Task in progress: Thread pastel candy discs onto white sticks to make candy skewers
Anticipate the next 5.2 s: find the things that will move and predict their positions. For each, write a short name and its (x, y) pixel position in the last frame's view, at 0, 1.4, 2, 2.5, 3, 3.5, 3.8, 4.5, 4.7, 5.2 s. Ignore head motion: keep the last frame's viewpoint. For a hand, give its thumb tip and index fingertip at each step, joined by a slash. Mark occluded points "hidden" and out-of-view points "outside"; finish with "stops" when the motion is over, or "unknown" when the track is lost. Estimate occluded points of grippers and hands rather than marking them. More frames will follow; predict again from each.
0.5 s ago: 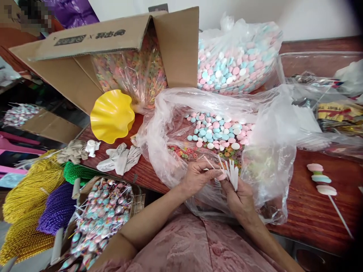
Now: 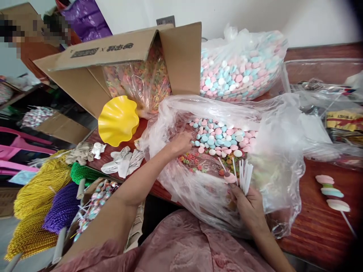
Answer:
bunch of white sticks: (245, 175) (235, 184) (234, 189) (220, 182) (232, 181) (276, 177) (272, 179) (267, 180) (269, 180) (270, 181)
candy skewer with pink bottom disc: (230, 178) (223, 183) (219, 184) (210, 180) (219, 179) (253, 177) (251, 181) stops
red gummy ring: (227, 175) (220, 179) (215, 180) (207, 175) (216, 175) (251, 173) (249, 176) (245, 177) (247, 177) (248, 178)
blue and pink candy disc: hidden (203, 163) (203, 164) (205, 161) (212, 164) (250, 167) (247, 169) stops
left hand: (192, 145)/(191, 148) (211, 171)/(206, 161) (208, 169)/(206, 165) (205, 164)/(207, 162) (215, 170)/(215, 161) (226, 170)/(227, 172) (203, 169)/(205, 171) (205, 168)/(206, 173) (218, 171)/(219, 174) (207, 171)/(204, 174)
right hand: (231, 183)/(230, 190) (224, 190)/(220, 188) (220, 192)/(215, 190) (211, 187)/(206, 179) (218, 186)/(214, 179) (250, 180)/(256, 193) (250, 185)/(255, 198) (247, 186)/(252, 197) (248, 186)/(253, 197) (249, 187)/(254, 199)

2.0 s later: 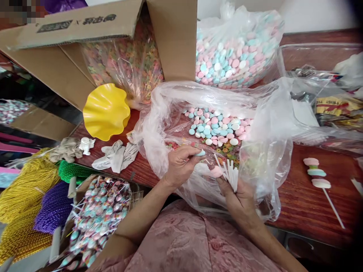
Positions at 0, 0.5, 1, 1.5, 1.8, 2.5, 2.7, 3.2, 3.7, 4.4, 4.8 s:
bunch of white sticks: (231, 175) (217, 170) (229, 168) (271, 161) (266, 164) (261, 165) (263, 164) (264, 166) (263, 166) (260, 166) (246, 175)
candy skewer with pink bottom disc: (216, 172) (208, 168) (216, 167) (248, 163) (246, 167) (243, 168) (244, 167) (245, 168) (245, 168) (243, 168) (232, 175)
red gummy ring: (213, 168) (204, 164) (213, 163) (247, 159) (244, 163) (241, 164) (243, 163) (244, 164) (243, 164) (241, 165) (229, 172)
blue and pink candy disc: (200, 153) (203, 150) (209, 153) (246, 154) (243, 156) (240, 157) (241, 157) (242, 158) (241, 158) (240, 159) (226, 166)
left hand: (206, 158)/(204, 154) (203, 153)/(204, 150) (213, 159)/(212, 150) (222, 159)/(223, 160) (200, 158)/(201, 160) (202, 157)/(203, 162) (215, 159)/(216, 163) (204, 161)/(201, 164) (219, 151)/(220, 154) (216, 158)/(216, 159) (220, 157)/(219, 148)
right hand: (218, 179)/(213, 178) (209, 175)/(203, 168) (216, 174)/(212, 168) (246, 166)/(251, 178) (245, 171)/(250, 183) (242, 172)/(247, 182) (244, 172)/(247, 182) (245, 173)/(248, 183) (244, 173)/(247, 183) (243, 174)/(246, 184) (235, 181)/(229, 180)

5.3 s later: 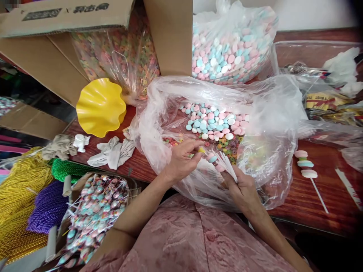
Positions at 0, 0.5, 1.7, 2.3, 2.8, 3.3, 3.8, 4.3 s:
bunch of white sticks: (228, 166) (224, 167) (234, 167) (245, 159) (239, 161) (243, 159) (223, 158) (222, 162)
candy skewer with pink bottom disc: (219, 165) (216, 165) (220, 167) (232, 162) (226, 165) (228, 163) (214, 160) (212, 163)
blue and pink candy disc: (212, 158) (209, 158) (216, 162) (227, 157) (222, 160) (223, 157) (208, 154) (207, 157)
yellow gummy ring: (202, 150) (202, 152) (212, 158) (223, 152) (217, 156) (218, 152) (203, 151) (202, 151)
blue candy disc: hidden hidden hidden hidden hidden (193, 127) (193, 140) hidden
left hand: (201, 152)/(206, 145) (201, 153)/(207, 148) (216, 159)/(212, 155) (196, 127)/(196, 129) (190, 122)/(189, 125) (198, 126)/(197, 123) (196, 143)/(191, 134) (198, 147)/(205, 146)
right hand: (222, 172)/(217, 171) (217, 171)/(212, 171) (221, 172)/(217, 174) (231, 167)/(227, 167) (228, 170)/(225, 171) (227, 166)/(225, 170) (213, 164)/(208, 156) (213, 168)/(207, 164)

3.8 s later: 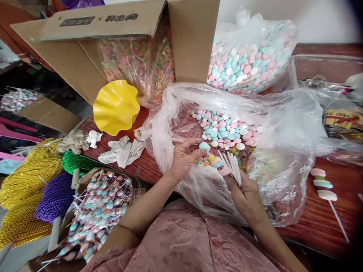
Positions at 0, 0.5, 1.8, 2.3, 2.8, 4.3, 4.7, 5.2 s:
bunch of white sticks: (234, 168) (234, 173) hidden (258, 183) (264, 184) hidden (246, 174) (244, 175)
candy skewer with pink bottom disc: (223, 169) (221, 173) hidden (320, 199) stops
blue and pink candy disc: (218, 162) (216, 165) hidden (314, 188) stops
yellow gummy ring: (212, 159) (211, 159) hidden (307, 182) stops
blue candy disc: (204, 147) hidden hidden (306, 176) stops
white candy disc: hidden hidden hidden hidden hidden (209, 139) (215, 143) (217, 151)
left hand: (208, 151)/(203, 141) (210, 155)/(217, 154) (199, 148)/(203, 148) (194, 155)/(196, 158) (191, 131)/(191, 136) (206, 140)/(210, 140) (217, 145)/(217, 143) (224, 155)/(221, 147)
right hand: (224, 173)/(218, 165) (224, 178)/(217, 173) unknown

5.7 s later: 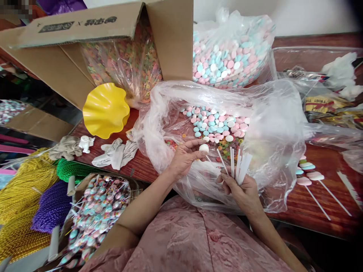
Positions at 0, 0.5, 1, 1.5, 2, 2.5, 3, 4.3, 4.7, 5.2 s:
bunch of white sticks: (241, 166) (236, 165) (235, 163) (232, 159) (235, 157) (230, 164) (227, 163) (235, 159) (231, 159) (232, 164)
white skewer stick: (213, 164) (209, 163) (210, 163) (208, 161) (204, 157) (202, 159) (204, 164) (216, 158) (211, 156) (213, 160)
white candy disc: (204, 149) (197, 148) (197, 151) (195, 150) (195, 142) (196, 143) (202, 148) (217, 158) (212, 156) (214, 160)
left hand: (209, 153)/(207, 143) (205, 155)/(196, 146) (202, 153)/(199, 150) (202, 154)/(199, 148) (200, 146)/(196, 141) (199, 146)/(198, 143) (203, 153)/(204, 146) unknown
right hand: (223, 173)/(220, 175) (220, 174)/(218, 177) (217, 173)/(217, 176) (214, 167)/(212, 170) (209, 165)/(207, 165) (206, 167)/(203, 166) (207, 168)/(204, 171) (219, 165)/(218, 170) (217, 166)/(214, 169) (219, 170)/(218, 175)

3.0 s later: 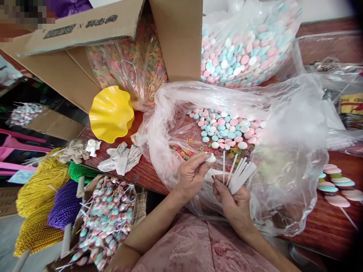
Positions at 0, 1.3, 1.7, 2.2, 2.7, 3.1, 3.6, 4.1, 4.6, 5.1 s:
bunch of white sticks: (240, 175) (250, 170) (246, 171) (246, 177) (237, 180) (233, 176) (238, 177) (262, 165) (248, 172) (252, 173)
white skewer stick: (213, 175) (226, 168) (221, 167) (224, 171) (221, 173) (218, 171) (220, 173) (236, 166) (227, 170) (230, 172)
white candy disc: (210, 158) (227, 168) (222, 166) (225, 171) (222, 173) (218, 171) (221, 173) (237, 167) (229, 172) (231, 172)
orange gummy ring: hidden hidden (209, 154) (209, 157) (209, 160) (210, 163) (217, 169) (234, 162) (224, 168) (227, 168)
right hand: (216, 180)/(213, 182) (231, 177)/(229, 182) (228, 178)/(225, 181) (231, 184)/(229, 189) (230, 185)/(222, 181) (227, 182)/(220, 182) (226, 183)/(223, 188) (238, 173)/(241, 187) (233, 179)/(231, 185) (233, 180)/(233, 187)

